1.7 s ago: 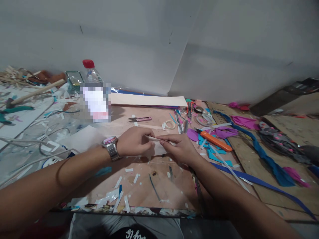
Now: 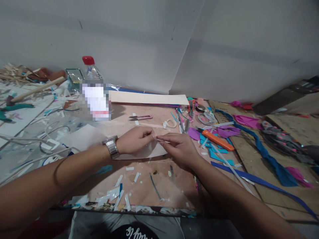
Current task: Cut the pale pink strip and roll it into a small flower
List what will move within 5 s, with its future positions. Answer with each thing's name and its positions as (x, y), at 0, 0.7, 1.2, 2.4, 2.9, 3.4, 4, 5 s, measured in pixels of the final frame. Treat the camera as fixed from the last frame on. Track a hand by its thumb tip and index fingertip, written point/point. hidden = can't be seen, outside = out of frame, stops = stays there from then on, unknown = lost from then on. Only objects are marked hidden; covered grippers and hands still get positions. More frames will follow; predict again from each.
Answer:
left hand: (156, 135)/(152, 142) (147, 136)/(153, 141) (144, 135)/(146, 140) (157, 140)/(158, 143) (158, 136)/(154, 143) (157, 137)/(156, 142) stops

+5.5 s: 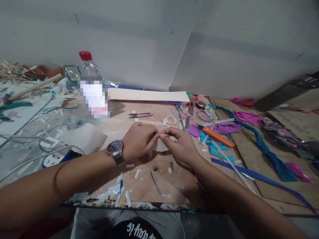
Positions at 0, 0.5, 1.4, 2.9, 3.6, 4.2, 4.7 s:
left hand: (160, 135)/(157, 139) (161, 136)/(158, 138) (157, 140)/(156, 141) (157, 143)/(156, 146) (159, 143)/(157, 146) (159, 143)/(155, 146) (152, 138)/(151, 142)
right hand: (161, 135)/(160, 137) (160, 137)/(161, 140) (163, 140)/(162, 143) (161, 141)/(159, 143) (161, 142)/(160, 144) (162, 140)/(164, 143) (164, 139)/(162, 138)

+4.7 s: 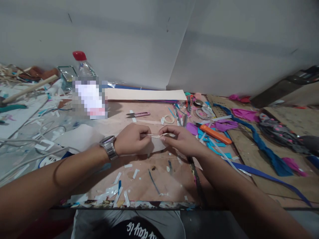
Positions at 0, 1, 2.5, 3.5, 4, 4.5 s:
pale pink paper strip: (156, 144) (152, 152) (149, 153) (154, 149) (156, 148) (157, 150)
left hand: (150, 137)/(148, 141) (152, 142)/(152, 148) (156, 139)/(151, 146) (156, 139)/(153, 143) (156, 140)/(152, 143) (158, 141)/(155, 143)

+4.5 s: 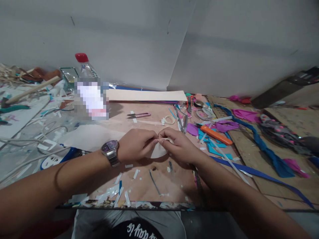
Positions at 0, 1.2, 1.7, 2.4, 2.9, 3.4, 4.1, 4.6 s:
pale pink paper strip: (158, 151) (159, 150) (157, 144) (154, 138) (156, 147) (152, 141) (157, 146) (155, 147)
left hand: (159, 141)/(156, 144) (158, 142)/(153, 144) (153, 140)/(152, 138) (146, 130)/(150, 129) (153, 138)/(149, 143) (143, 129)/(142, 128) (153, 141)/(149, 144) (154, 142)/(150, 145)
right hand: (160, 140)/(159, 143) (161, 141)/(159, 143) (165, 136)/(164, 138) (167, 133)/(165, 136) (161, 140)/(159, 142) (162, 137)/(160, 138) (162, 141)/(160, 143) (158, 143)/(155, 142)

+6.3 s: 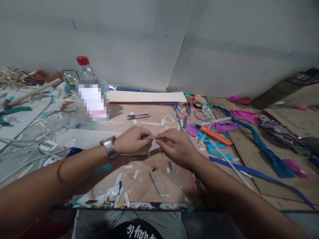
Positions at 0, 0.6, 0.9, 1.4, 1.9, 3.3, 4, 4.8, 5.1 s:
right hand: (158, 140)/(154, 139) (158, 141)/(155, 141) (157, 141)/(155, 141) (157, 140)/(155, 140) (158, 139)/(157, 141) (161, 139)/(159, 141) (157, 140)/(156, 140) (161, 139)/(159, 141) (163, 140)/(161, 142)

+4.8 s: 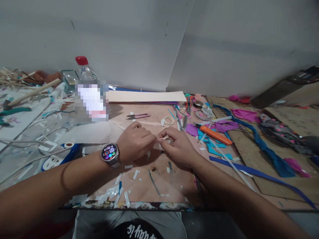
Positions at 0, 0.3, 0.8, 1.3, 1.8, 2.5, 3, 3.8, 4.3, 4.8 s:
pale pink paper strip: (156, 144) (157, 145) (156, 146) (154, 147) (154, 150) (151, 148) (153, 148) (155, 147) (151, 138) (151, 138)
left hand: (156, 140)/(153, 143) (151, 141)/(152, 141) (147, 140)/(149, 141) (148, 140)/(146, 143) (150, 146)/(148, 149) (146, 140)/(151, 146) (146, 142)/(150, 146) (152, 138)/(146, 144) (141, 128)/(137, 132) (145, 136)/(149, 131)
right hand: (161, 139)/(159, 141) (163, 140)/(161, 142) (164, 140)/(162, 142) (162, 144)/(158, 142) (158, 144)/(155, 145) (159, 142)/(154, 144) (160, 142)/(154, 143) (158, 141)/(158, 143) (163, 137)/(162, 140) (159, 140)/(158, 143)

